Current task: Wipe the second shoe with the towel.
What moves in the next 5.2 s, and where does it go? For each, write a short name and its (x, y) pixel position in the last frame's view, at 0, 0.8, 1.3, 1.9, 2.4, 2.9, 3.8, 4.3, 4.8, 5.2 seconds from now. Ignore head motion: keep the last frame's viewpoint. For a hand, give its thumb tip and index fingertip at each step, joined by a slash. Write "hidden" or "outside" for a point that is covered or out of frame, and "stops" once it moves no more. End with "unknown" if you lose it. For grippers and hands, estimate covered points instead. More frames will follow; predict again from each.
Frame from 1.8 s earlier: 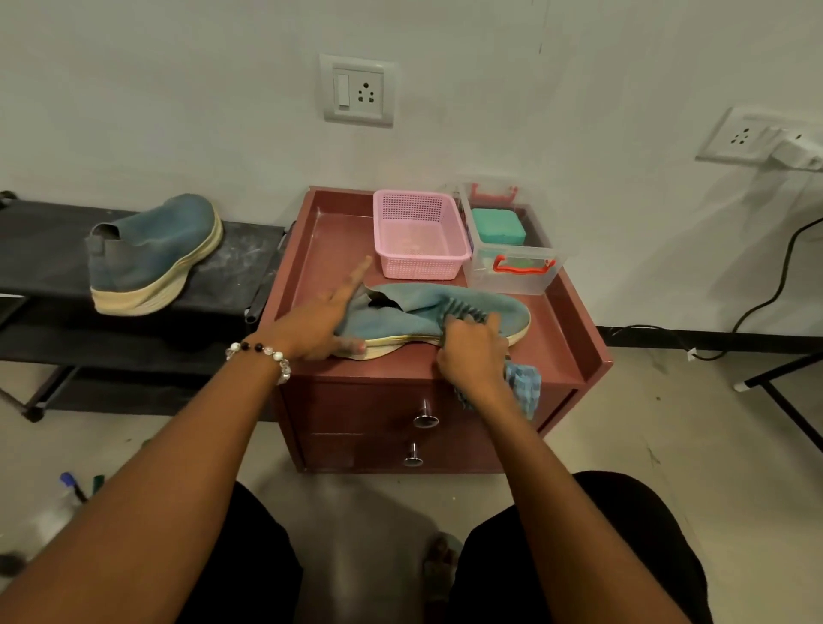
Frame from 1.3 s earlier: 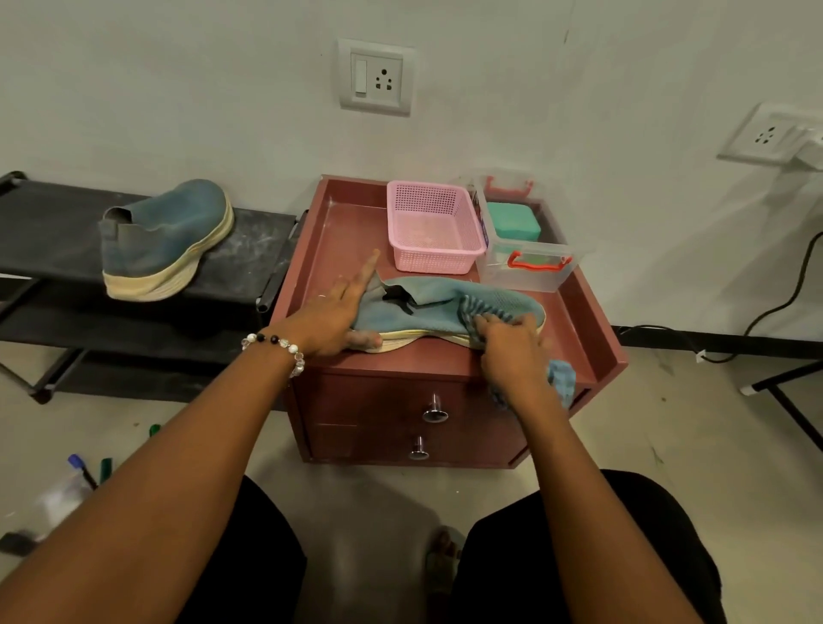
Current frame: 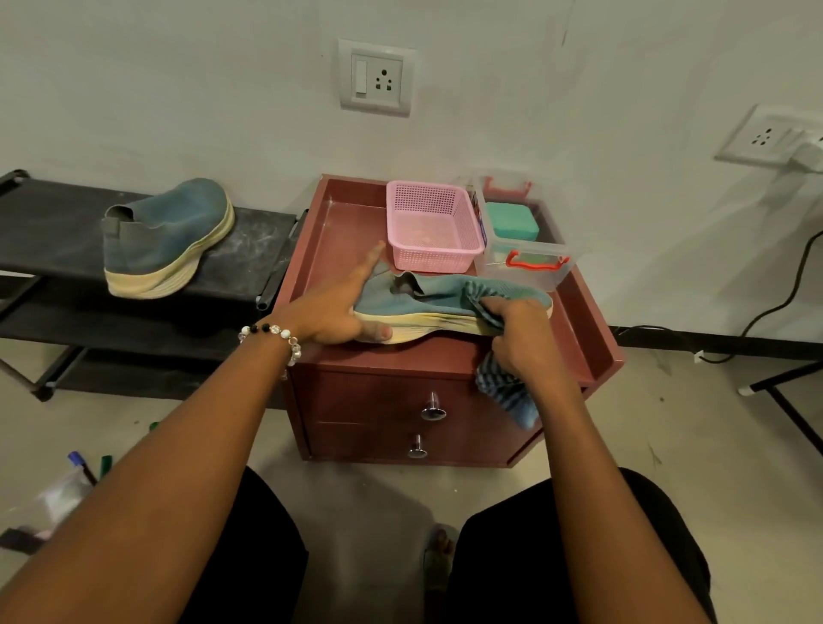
blue slip-on shoe with cream sole: (450, 308) (443, 289) (452, 282) (452, 282) (450, 280) (448, 279) (451, 277) (451, 276) (443, 279) (448, 284)
blue checked towel: (502, 350) (480, 311) (420, 321) (380, 295) (416, 293) (429, 304) (419, 280) (415, 304) (502, 293) (517, 301)
left hand: (391, 334)/(383, 239) (379, 338)/(382, 251) (365, 319)/(368, 241) (356, 316)/(373, 264) (355, 313)/(357, 232) (355, 313)/(357, 235) (365, 300)/(376, 235) (357, 308)/(369, 224) (359, 304)/(362, 219) (362, 311)/(388, 248)
right hand: (507, 333)/(481, 299) (468, 326)/(457, 287) (390, 329)/(375, 299) (396, 346)/(364, 286) (420, 322)/(396, 262) (425, 318)/(414, 267) (434, 331)/(403, 281) (399, 323)/(388, 271) (486, 300)/(472, 268) (496, 308)/(497, 261)

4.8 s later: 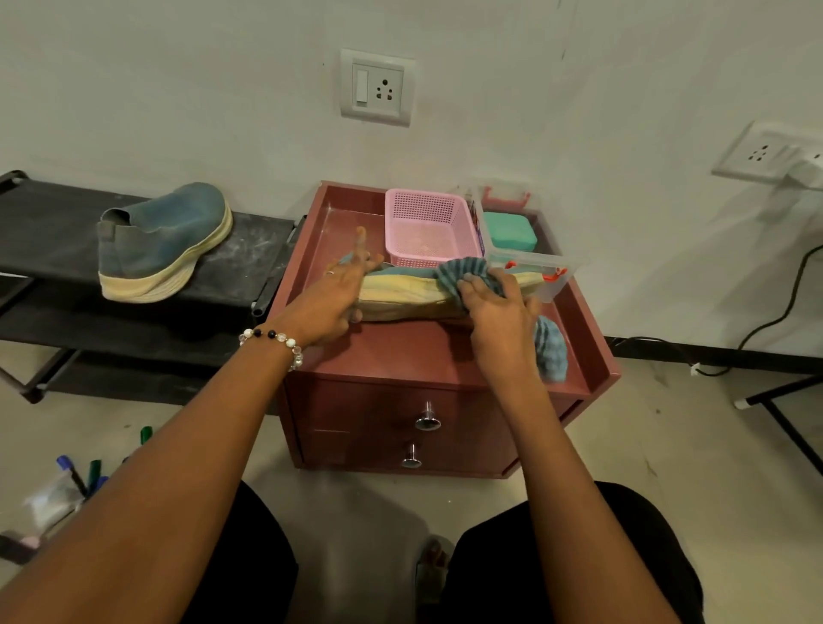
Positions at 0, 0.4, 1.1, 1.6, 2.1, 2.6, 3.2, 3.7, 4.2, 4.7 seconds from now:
blue slip-on shoe with cream sole: (440, 289) (445, 294) (443, 294) (448, 298) (447, 288) (443, 287) (449, 293) (446, 297) (442, 326) (435, 328)
blue checked towel: (499, 305) (514, 312) (521, 309) (366, 314) (393, 307) (454, 326) (554, 310) (476, 342) (500, 356) (453, 358)
left hand: (355, 312)/(359, 228) (358, 319)/(385, 257) (362, 322)/(369, 237) (351, 312)/(345, 210) (354, 314)/(352, 220) (344, 318)/(372, 245) (343, 324)/(383, 267) (348, 322)/(384, 268) (385, 338)/(404, 311) (444, 297)/(438, 308)
right hand: (482, 312)/(469, 279) (492, 319)/(495, 272) (493, 316)/(516, 273) (391, 348)/(349, 312) (393, 347)/(361, 299) (416, 321)/(411, 271) (524, 305)/(527, 268) (452, 337)/(450, 282) (524, 318)/(516, 305) (488, 308)/(476, 304)

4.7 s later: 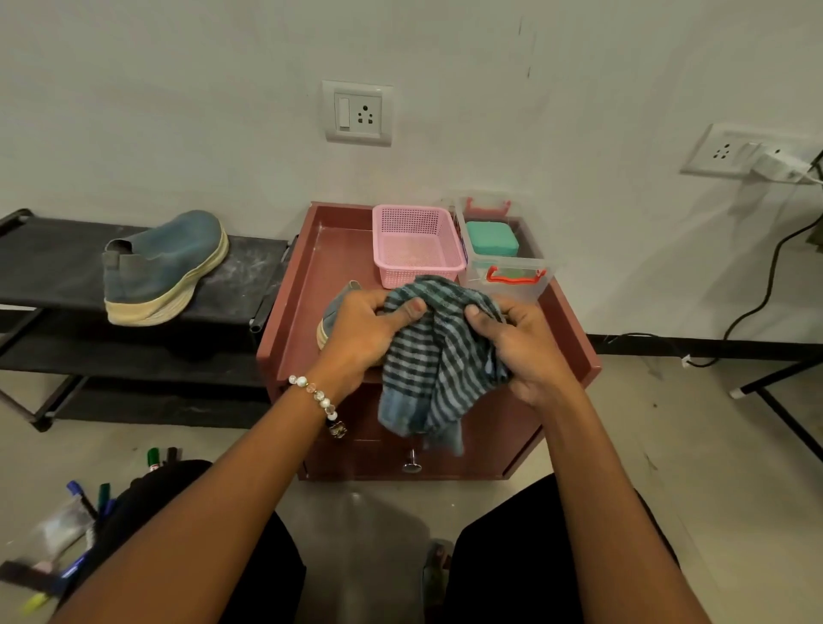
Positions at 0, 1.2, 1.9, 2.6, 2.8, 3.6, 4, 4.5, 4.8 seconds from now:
blue checked towel: (437, 358) (458, 357) (495, 333) (427, 354) (481, 352) (481, 363) (414, 353) (457, 359) (439, 364)
left hand: (426, 302)/(421, 312) (446, 334)/(447, 324) (378, 317)/(366, 268) (353, 314)/(353, 268) (360, 323)/(349, 269) (381, 360)/(368, 297) stops
right hand: (467, 309)/(456, 306) (510, 308)/(524, 295) (493, 322)/(508, 301) (442, 373)/(412, 326) (477, 371)/(460, 328) (445, 381)/(447, 332) (437, 375)/(400, 336) (425, 370)/(424, 336) (455, 380)/(418, 355)

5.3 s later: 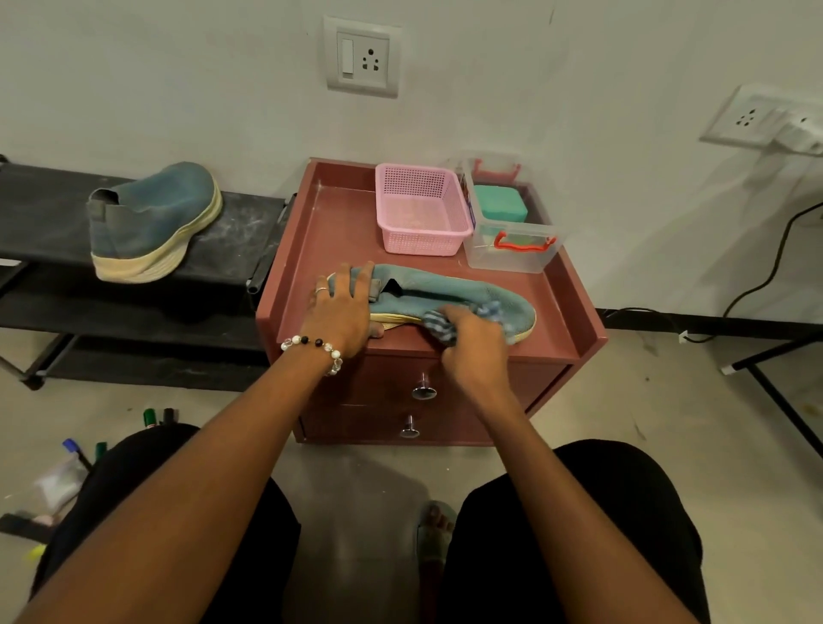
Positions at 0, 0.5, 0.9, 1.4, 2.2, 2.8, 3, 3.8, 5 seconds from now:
blue slip-on shoe with cream sole: (435, 302) (433, 304) (434, 302) (432, 302) (426, 300) (378, 323) (379, 323) (364, 326) (414, 304)
blue checked towel: (460, 322) (493, 315) (433, 320) (457, 317) (500, 289) (481, 302) (470, 304) (482, 313) (394, 312)
left hand: (384, 325)/(366, 259) (384, 326)/(366, 259) (383, 323)/(367, 258) (384, 325)/(365, 260) (425, 289)/(380, 286) (365, 276)/(346, 243) (372, 317)/(341, 334) (316, 327)/(315, 322) (348, 348)/(324, 275)
right hand: (460, 341)/(441, 308) (484, 327)/(486, 300) (458, 337)/(419, 309) (454, 334)/(438, 308) (516, 287)/(504, 263) (503, 299)/(478, 263) (495, 301)/(466, 268) (506, 308)/(479, 275) (397, 345)/(369, 305)

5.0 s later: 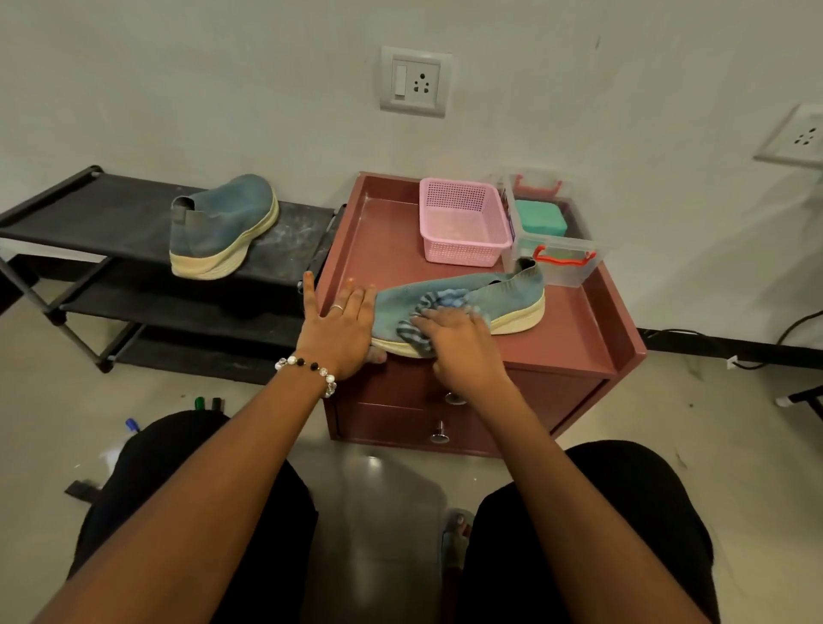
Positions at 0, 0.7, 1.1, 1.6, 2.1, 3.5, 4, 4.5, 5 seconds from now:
blue slip-on shoe with cream sole: (453, 310) (451, 312) (454, 305) (460, 305) (462, 315) (469, 311) (474, 308) stops
blue checked towel: (433, 316) (448, 272) (397, 306) (389, 314) (434, 268) (444, 257) (421, 319) (400, 321) (405, 306)
left hand: (389, 348)/(370, 279) (395, 333)/(373, 270) (388, 340)/(369, 282) (387, 339)/(368, 279) (393, 338)/(378, 281) (409, 345)/(381, 287) (408, 349)/(378, 290) (413, 349)/(384, 295) (405, 345)/(377, 293)
right hand: (435, 348)/(410, 309) (465, 294)/(446, 259) (380, 335)/(382, 298) (402, 327)/(386, 307) (444, 288)/(442, 255) (459, 281)/(448, 245) (441, 315)/(415, 301) (424, 330)/(403, 316) (408, 328)/(397, 297)

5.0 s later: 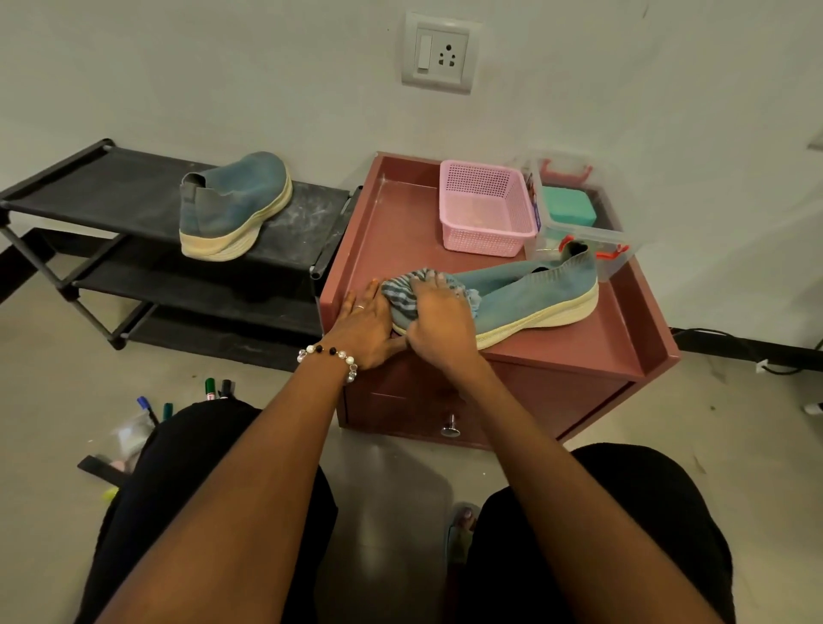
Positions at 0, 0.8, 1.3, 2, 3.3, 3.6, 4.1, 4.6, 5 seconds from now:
blue checked towel: (422, 296) (432, 292) (450, 283) (472, 292) (480, 287) (423, 304) (542, 245) (455, 306) (494, 294)
left hand: (420, 337)/(392, 281) (428, 341)/(393, 280) (427, 339)/(398, 280) (428, 337)/(401, 281) (431, 335)/(398, 279) (430, 337)/(400, 280) (440, 313)/(414, 251) (450, 342)/(424, 264) (452, 328)/(425, 264)
right hand: (424, 320)/(414, 286) (420, 322)/(424, 291) (460, 287)/(442, 273) (478, 304)/(471, 303) (466, 304)/(465, 303) (434, 323)/(417, 295) (558, 277)/(551, 234) (437, 332)/(434, 300) (482, 313)/(485, 304)

